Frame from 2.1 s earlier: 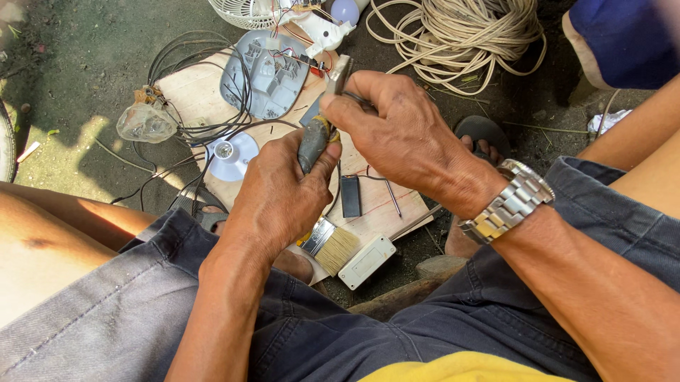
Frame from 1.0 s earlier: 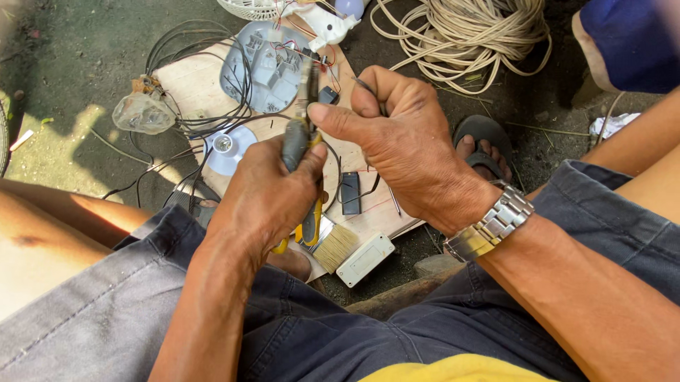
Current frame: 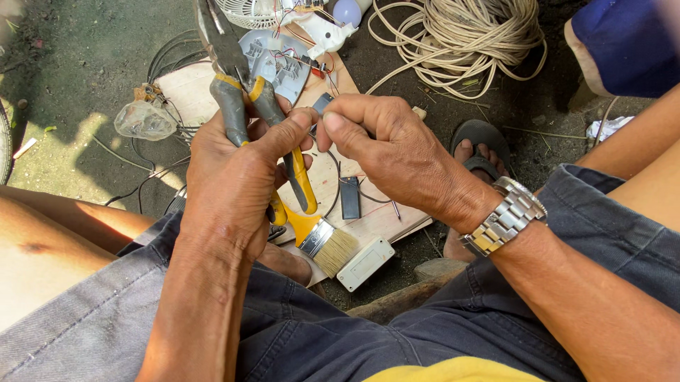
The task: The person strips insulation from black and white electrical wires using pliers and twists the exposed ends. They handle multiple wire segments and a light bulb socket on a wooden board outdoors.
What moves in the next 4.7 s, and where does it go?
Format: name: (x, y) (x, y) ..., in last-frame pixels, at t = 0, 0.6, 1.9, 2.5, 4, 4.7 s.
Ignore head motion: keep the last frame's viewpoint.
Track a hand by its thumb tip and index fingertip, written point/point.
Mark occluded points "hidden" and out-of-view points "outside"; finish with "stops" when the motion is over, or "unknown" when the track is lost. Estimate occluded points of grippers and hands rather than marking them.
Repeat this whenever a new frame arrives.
pliers with grey and yellow handles: (246, 101) (233, 102) (246, 103) (258, 112) (314, 127) (314, 160)
thin black electrical wire: (318, 125) (339, 119) (315, 127) (350, 93) (368, 105) (420, 127)
left hand: (307, 118)/(294, 112) (290, 118)/(277, 118) (299, 118)/(287, 117) (304, 128)/(296, 127) (322, 147)/(306, 148) (319, 180)/(306, 177)
right hand: (326, 124)/(328, 153) (339, 121)/(338, 147) (331, 133)/(328, 132) (352, 104)/(337, 89) (378, 111)/(376, 68) (412, 121)/(407, 70)

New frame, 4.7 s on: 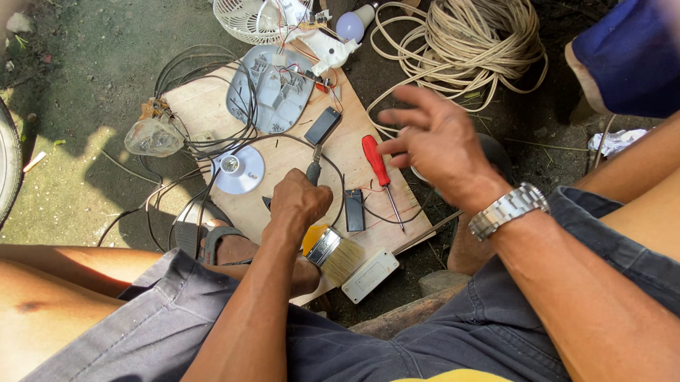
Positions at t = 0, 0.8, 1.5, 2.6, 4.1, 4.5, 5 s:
pliers with grey and yellow handles: (313, 173) (315, 175) (326, 219) stops
thin black electrical wire: (416, 143) (449, 133) (442, 180) (382, 163) (384, 146) (384, 147) (378, 146)
left hand: (319, 193)/(306, 189) (315, 202)/(295, 184) (349, 176)/(350, 184) (333, 131)/(334, 131) (318, 136)/(318, 147) (362, 153)/(361, 128) (359, 151)/(356, 153)
right hand: (408, 138)/(403, 88) (450, 108)/(451, 75) (441, 135)/(442, 115) (379, 153)/(376, 158) (376, 151)/(377, 160) stops

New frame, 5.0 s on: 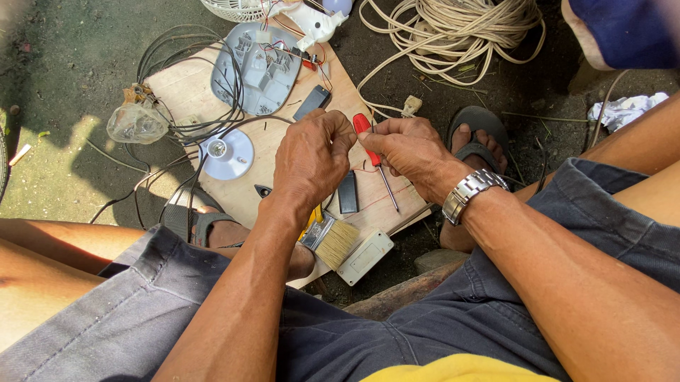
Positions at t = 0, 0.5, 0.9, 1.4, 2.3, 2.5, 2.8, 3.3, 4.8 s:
left hand: (347, 137)/(344, 139) (336, 136)/(338, 155) (354, 144)/(348, 124) (347, 139)/(339, 149) (340, 121)/(334, 157) (330, 112)/(324, 146) (353, 149)/(348, 121) (350, 141)/(344, 142) (348, 140)/(339, 145)

